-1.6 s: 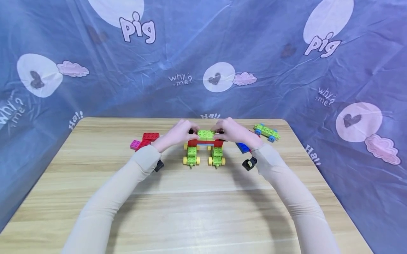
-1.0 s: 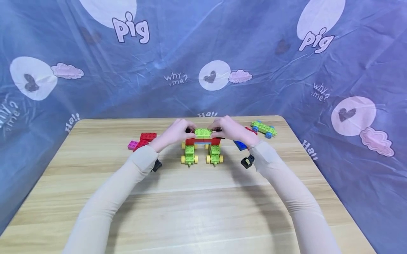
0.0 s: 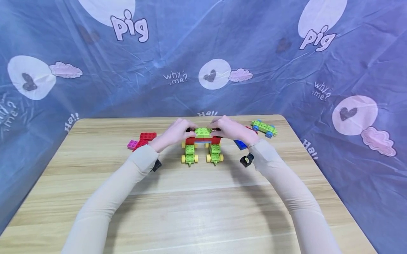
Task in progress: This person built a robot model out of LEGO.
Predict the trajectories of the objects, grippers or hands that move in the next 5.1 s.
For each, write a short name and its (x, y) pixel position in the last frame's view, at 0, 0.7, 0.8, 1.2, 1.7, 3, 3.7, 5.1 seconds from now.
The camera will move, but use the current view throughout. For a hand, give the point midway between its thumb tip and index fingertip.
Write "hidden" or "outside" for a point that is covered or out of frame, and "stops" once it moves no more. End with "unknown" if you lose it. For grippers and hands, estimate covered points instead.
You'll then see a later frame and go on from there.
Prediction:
left hand: (202, 132) (201, 133) (201, 133) (201, 133) (201, 133) (200, 132) (193, 130) (151, 164)

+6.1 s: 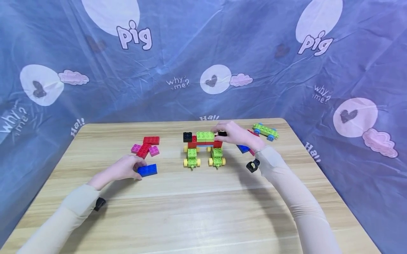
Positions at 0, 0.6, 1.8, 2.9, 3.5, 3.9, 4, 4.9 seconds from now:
blue rectangular brick: (148, 170) (155, 161) (197, 131) (205, 132) stops
left hand: (146, 175) (152, 162) (195, 131) (204, 133) stops

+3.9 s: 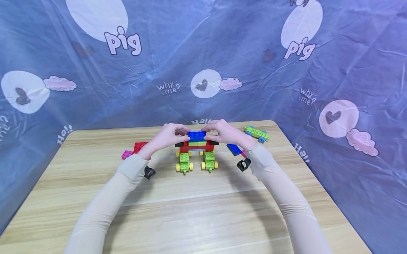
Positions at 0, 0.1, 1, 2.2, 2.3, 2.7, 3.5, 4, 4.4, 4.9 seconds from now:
blue rectangular brick: (235, 149) (235, 149) (235, 149) (235, 149) (235, 149) (235, 149) (234, 149) (231, 149) (231, 149) (233, 139)
right hand: (206, 136) (206, 136) (206, 137) (206, 137) (207, 136) (223, 129) (237, 144) (234, 148) (235, 149) (237, 138)

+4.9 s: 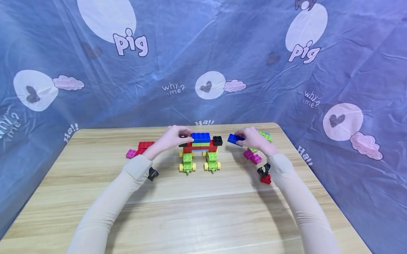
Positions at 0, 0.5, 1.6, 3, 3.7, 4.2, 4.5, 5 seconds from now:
blue rectangular brick: (237, 140) (233, 130) (208, 132) (202, 133) stops
right hand: (240, 139) (237, 130) (212, 131) (204, 134) (211, 133) stops

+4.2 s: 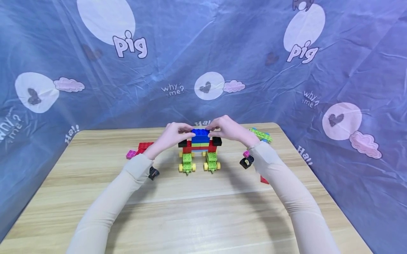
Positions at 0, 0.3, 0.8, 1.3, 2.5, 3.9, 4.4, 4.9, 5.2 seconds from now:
left hand: (198, 131) (198, 132) (198, 133) (198, 132) (198, 134) (197, 133) (195, 133) (183, 131) (175, 132)

